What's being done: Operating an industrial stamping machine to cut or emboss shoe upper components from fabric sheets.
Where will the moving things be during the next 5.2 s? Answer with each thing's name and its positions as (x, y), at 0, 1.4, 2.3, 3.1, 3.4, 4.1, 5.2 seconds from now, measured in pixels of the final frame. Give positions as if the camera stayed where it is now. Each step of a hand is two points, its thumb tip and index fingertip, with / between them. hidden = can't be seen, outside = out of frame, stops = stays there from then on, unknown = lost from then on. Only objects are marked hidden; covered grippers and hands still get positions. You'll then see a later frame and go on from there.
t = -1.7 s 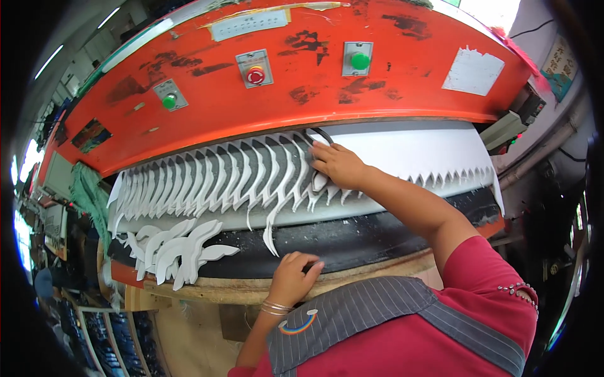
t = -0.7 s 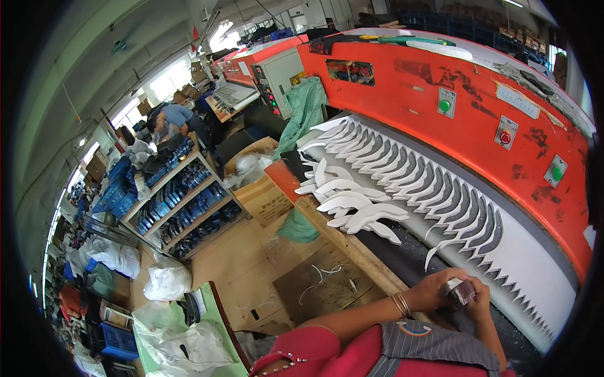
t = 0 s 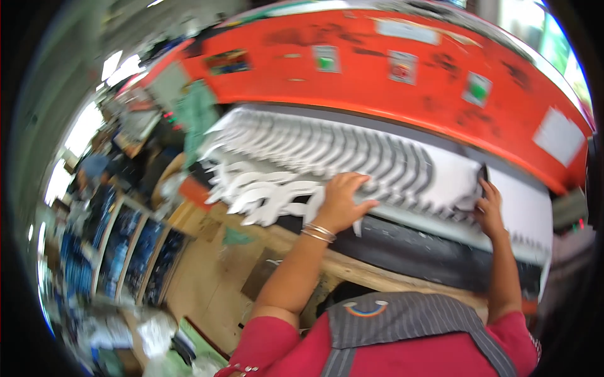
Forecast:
curved metal cutting die: (482, 184) (437, 172) hidden (450, 168) (446, 168) (466, 180) (449, 171)
left hand: (376, 205)/(368, 178) (422, 200)/(418, 185) (395, 219)/(388, 221) (401, 268)/(393, 270) (402, 282)/(392, 284) (438, 214)/(435, 208) (430, 207)/(425, 194)
right hand: (475, 213)/(480, 207) (434, 193)/(443, 179) (429, 233)/(437, 223) (457, 186)/(464, 178) (455, 183)/(455, 175) (467, 213)/(475, 186) (450, 201)/(458, 186)

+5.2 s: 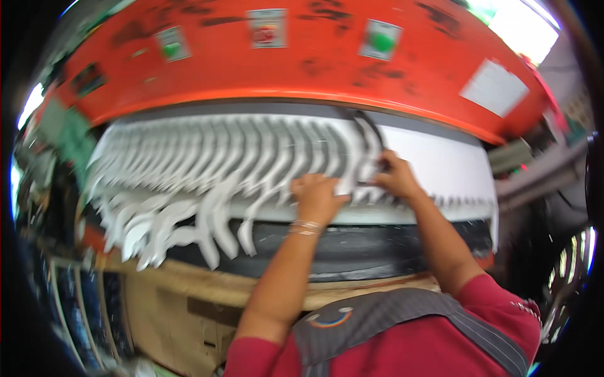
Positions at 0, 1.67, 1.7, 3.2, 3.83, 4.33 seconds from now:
curved metal cutting die: (366, 146) (352, 138) (352, 138) (355, 134) (362, 137) (399, 205)
large white fabric sheet: (297, 156) (297, 156) (297, 156) (358, 144) stops
left hand: (348, 196)/(339, 182) (297, 212)/(290, 219) (309, 226)/(301, 230) (329, 177)/(321, 146) (339, 185)/(323, 152) (349, 229)/(350, 180)
right hand: (373, 182)/(380, 162) (383, 188)/(394, 182) (381, 201)/(392, 194) (485, 184)/(494, 193) (374, 150)/(359, 132) (396, 239)/(373, 209)

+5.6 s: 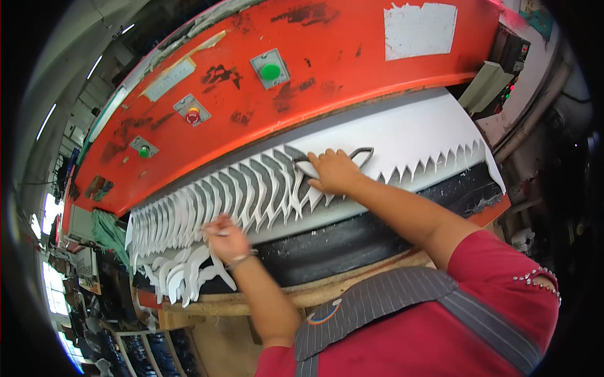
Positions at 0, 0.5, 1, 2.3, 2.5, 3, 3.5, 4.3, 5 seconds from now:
curved metal cutting die: (335, 162) (317, 204) (341, 253) (336, 157) (326, 161) (334, 163) (314, 166) (314, 166) (326, 142)
left hand: (208, 225)/(210, 225) (270, 275)/(241, 251) (351, 263)/(320, 238) (335, 202)/(322, 190) (335, 203)/(322, 191) (336, 201)/(323, 188) (151, 178)/(156, 178) (327, 259)/(322, 260) (337, 187)/(316, 170)
right hand: (314, 182)/(315, 155) (321, 214)/(312, 192) (357, 250)/(347, 228) (350, 176)/(349, 163) (344, 181)/(341, 167) (345, 182)/(342, 166) (295, 123)/(308, 100) (353, 264)/(351, 247) (337, 144)/(338, 140)

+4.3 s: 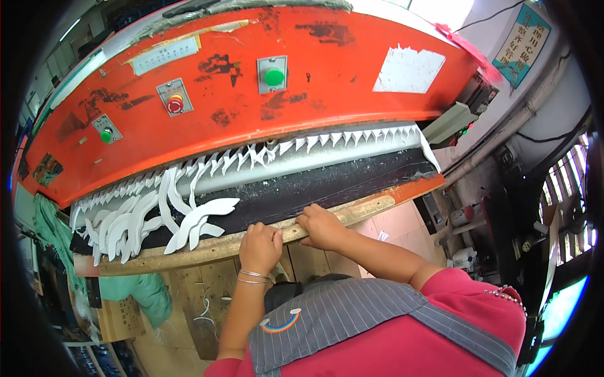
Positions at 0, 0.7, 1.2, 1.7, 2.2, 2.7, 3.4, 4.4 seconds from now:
curved metal cutting die: (272, 146) (284, 128) (293, 130) (289, 135) (289, 135) (289, 135) (298, 153) (309, 180)
left hand: (281, 233)/(276, 236) (292, 167)/(272, 151) (297, 163)/(284, 155) (223, 136)/(205, 124) (147, 165)/(138, 151) (276, 237)/(273, 235) (303, 207)/(283, 171) (258, 197)/(244, 187)
right hand: (305, 243)/(303, 225) (294, 132)/(294, 130) (303, 132)/(303, 128) (296, 112)/(312, 104) (277, 137)/(291, 122) (309, 239)/(303, 224) (315, 170)/(303, 158) (312, 179)/(303, 168)

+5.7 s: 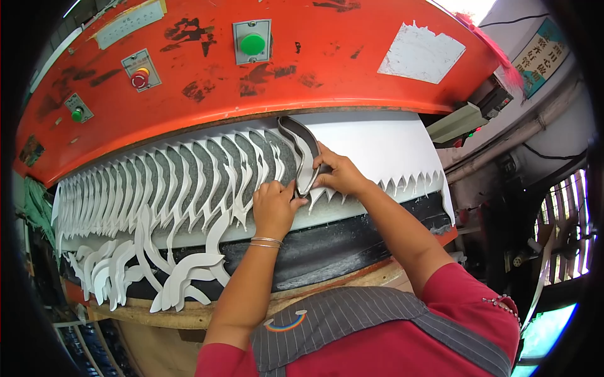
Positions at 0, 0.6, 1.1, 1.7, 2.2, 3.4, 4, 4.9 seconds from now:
curved metal cutting die: (303, 154) (310, 167) (310, 167) (310, 167) (301, 146) (318, 165) (328, 161) (338, 157)
left hand: (305, 203)/(293, 184) (175, 167)/(153, 157) (142, 225)/(131, 204) (310, 276)/(303, 279) (323, 194)/(295, 162) (126, 161)/(108, 165) (238, 255)/(236, 244) (348, 286)/(337, 266)
right hand: (314, 185)/(315, 167) (310, 168)/(316, 130) (298, 201)/(306, 183) (339, 278)/(337, 259) (314, 153)/(313, 147) (293, 132)/(307, 105) (326, 268)/(323, 244) (356, 178)/(340, 170)

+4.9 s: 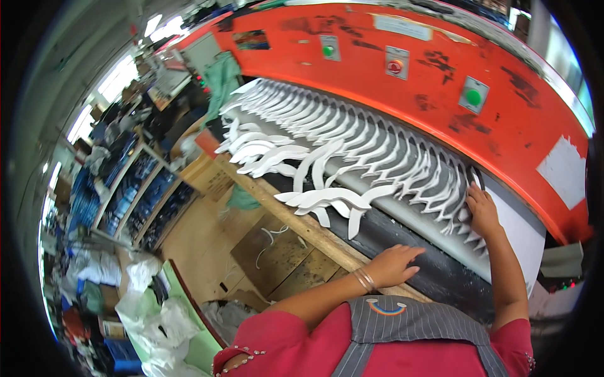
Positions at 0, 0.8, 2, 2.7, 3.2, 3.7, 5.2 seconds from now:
curved metal cutting die: (473, 187) (427, 249) (493, 204) (493, 204) (469, 182) (470, 183) (467, 176)
large white fabric sheet: (396, 160) (396, 160) (416, 167) (451, 175) (444, 159) stops
left hand: (415, 270)/(423, 248) (432, 266)/(427, 224) (449, 224)/(454, 209) (439, 212)/(443, 199) (442, 221)/(443, 204) (446, 218)/(448, 203) (414, 242)/(411, 238)
right hand: (473, 212)/(468, 197) (435, 266)/(431, 237) (511, 246)/(522, 238) (499, 228)/(513, 228) (467, 199)/(471, 197) (469, 202)/(473, 198) (412, 263)/(424, 247)

